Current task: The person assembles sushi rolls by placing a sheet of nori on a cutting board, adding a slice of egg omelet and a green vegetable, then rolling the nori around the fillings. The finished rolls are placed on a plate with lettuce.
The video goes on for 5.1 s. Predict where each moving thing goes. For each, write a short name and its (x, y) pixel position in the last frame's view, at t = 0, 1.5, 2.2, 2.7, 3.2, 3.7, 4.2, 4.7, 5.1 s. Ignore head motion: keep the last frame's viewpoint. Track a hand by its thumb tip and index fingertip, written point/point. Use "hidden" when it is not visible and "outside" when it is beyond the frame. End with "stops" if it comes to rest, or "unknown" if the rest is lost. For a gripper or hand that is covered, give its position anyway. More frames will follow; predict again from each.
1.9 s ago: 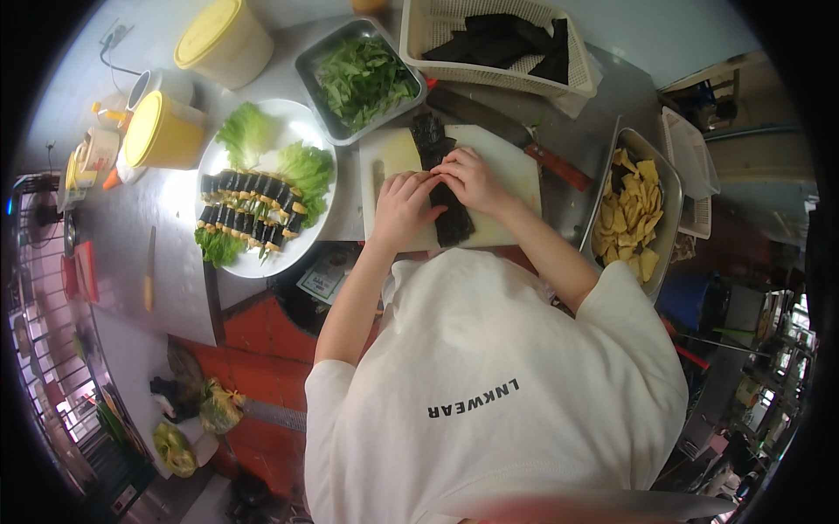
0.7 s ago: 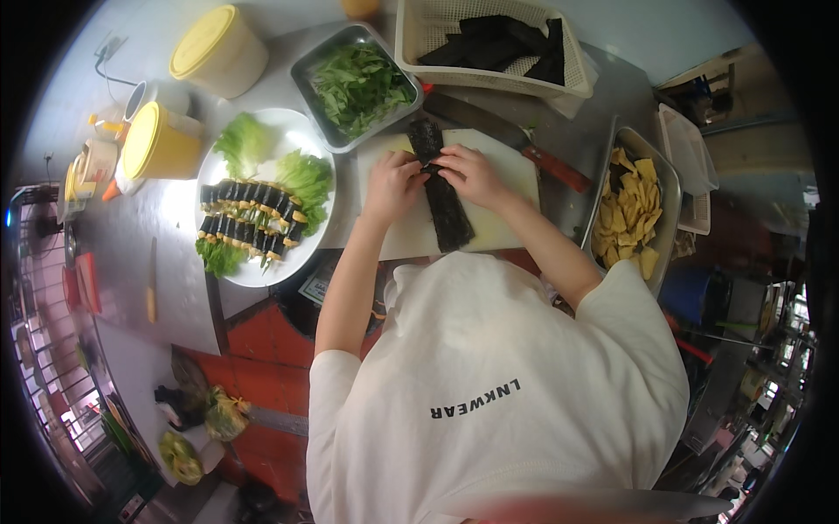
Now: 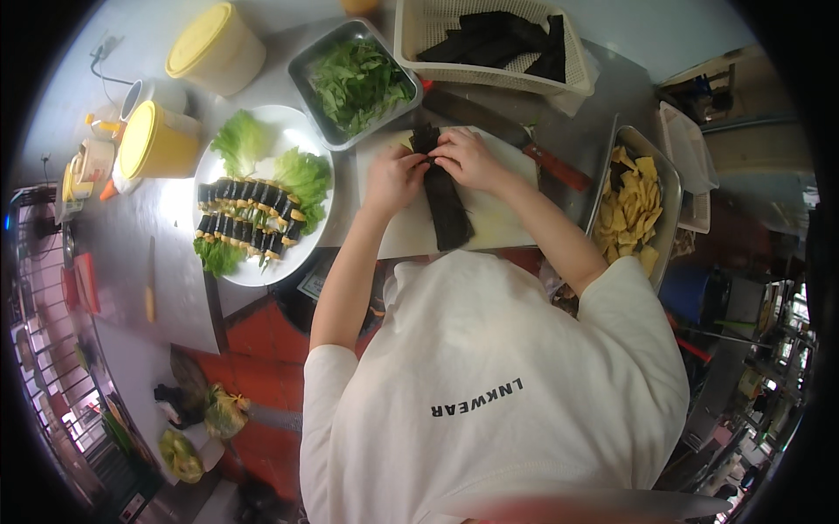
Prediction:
rolled nori with omelet filling: (429, 159) (421, 139) (277, 256) stops
yellow omelet slice: hidden hidden hidden hidden (657, 168) (647, 168) (638, 164) (590, 136) (442, 204)
left hand: (424, 169)/(425, 159) (423, 149)/(417, 134) (282, 262)/(272, 253) (309, 257)/(300, 241) (439, 213)/(435, 173) (431, 193)/(429, 166) (441, 208)/(427, 164) (450, 224)/(419, 158) (458, 237)/(422, 161)
right hand: (438, 160)/(433, 154) (444, 192)/(437, 172) (446, 189)/(438, 168) (451, 188)/(436, 171) (489, 189)/(483, 166) (627, 188)/(637, 180) (637, 171)/(643, 166) (601, 136)/(606, 128) (449, 203)/(449, 183)

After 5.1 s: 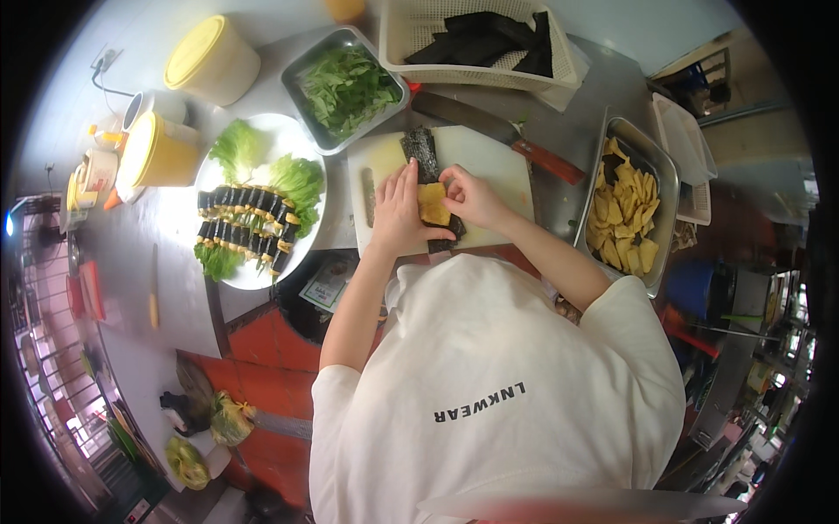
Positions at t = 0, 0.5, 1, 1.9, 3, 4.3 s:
green vegetable sprig: hidden (353, 83) (340, 76) (435, 202) hidden hidden
left hand: (452, 236)/(412, 161) (445, 215)/(405, 160) (443, 210)/(410, 164) (426, 217)/(431, 207) (433, 224)/(427, 218) (427, 202)/(424, 188)
right hand: (442, 203)/(441, 183) (360, 93)/(359, 82) (346, 80)/(346, 77) (438, 209)/(436, 201) (443, 210)/(447, 207) (441, 195)/(436, 183)

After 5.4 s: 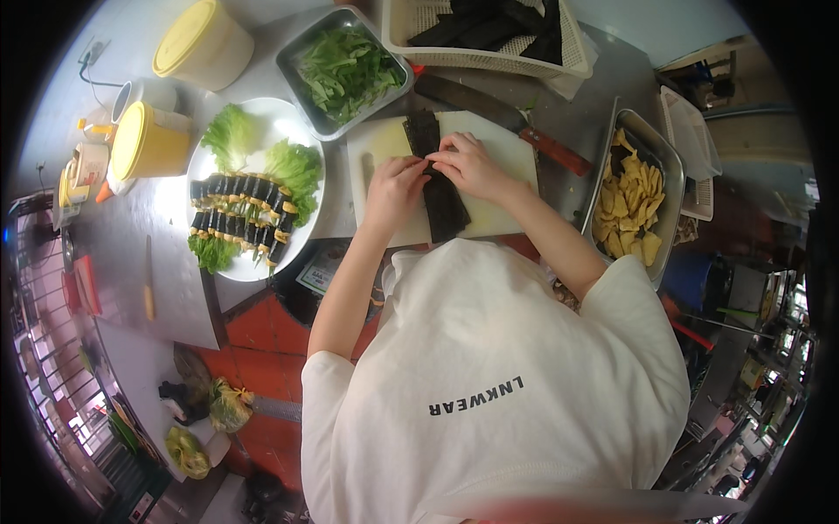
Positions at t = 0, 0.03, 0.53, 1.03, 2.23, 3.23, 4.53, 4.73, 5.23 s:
dark nori sheet: (427, 160) (427, 159) (427, 145) (422, 131) (423, 114) (330, 136) (293, 185) stops
yellow omelet slice: hidden hidden hidden hidden hidden hidden hidden (642, 173) (609, 135)
left hand: (423, 180)/(427, 163) (423, 179)/(426, 162) (421, 163)/(424, 150) (418, 150)/(419, 135) (439, 151)/(444, 150) (441, 167)/(440, 158) (431, 214)/(431, 186) stops
right hand: (436, 167)/(431, 157) (436, 167)/(431, 156) (438, 156)/(431, 146) (436, 144)/(428, 132) (435, 119)/(426, 102) (348, 136)/(336, 122) (631, 193)/(636, 182) (631, 178)/(637, 165) (610, 142)/(607, 133)

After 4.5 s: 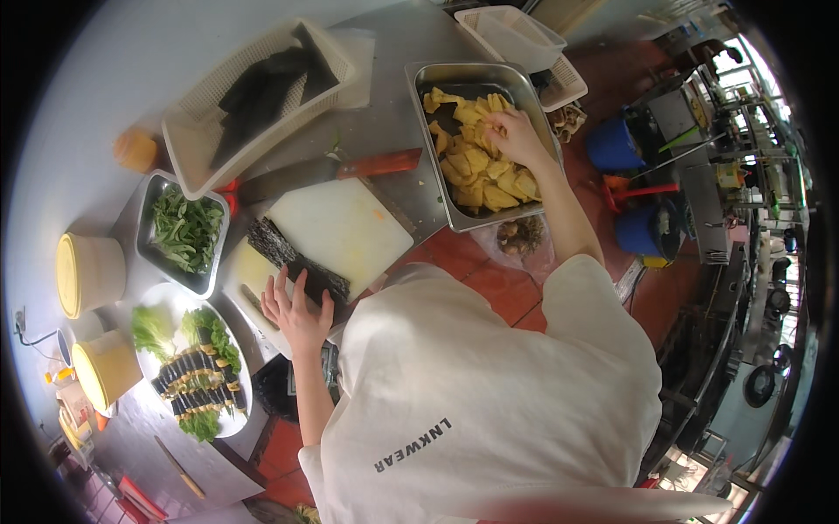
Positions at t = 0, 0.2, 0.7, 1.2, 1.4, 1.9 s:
yellow omelet slice: hidden (482, 110) (410, 112) (309, 277) stops
left hand: (323, 294)/(305, 273) (322, 294)/(304, 273) (328, 294)/(306, 271) (340, 295)/(271, 270) (344, 295)/(273, 272) (333, 289)/(277, 273)
right hand: (487, 134)/(485, 120) (479, 120)/(476, 105) (424, 113)/(417, 106) (319, 265)/(308, 252) (287, 250)/(272, 232) (202, 238)/(203, 226)

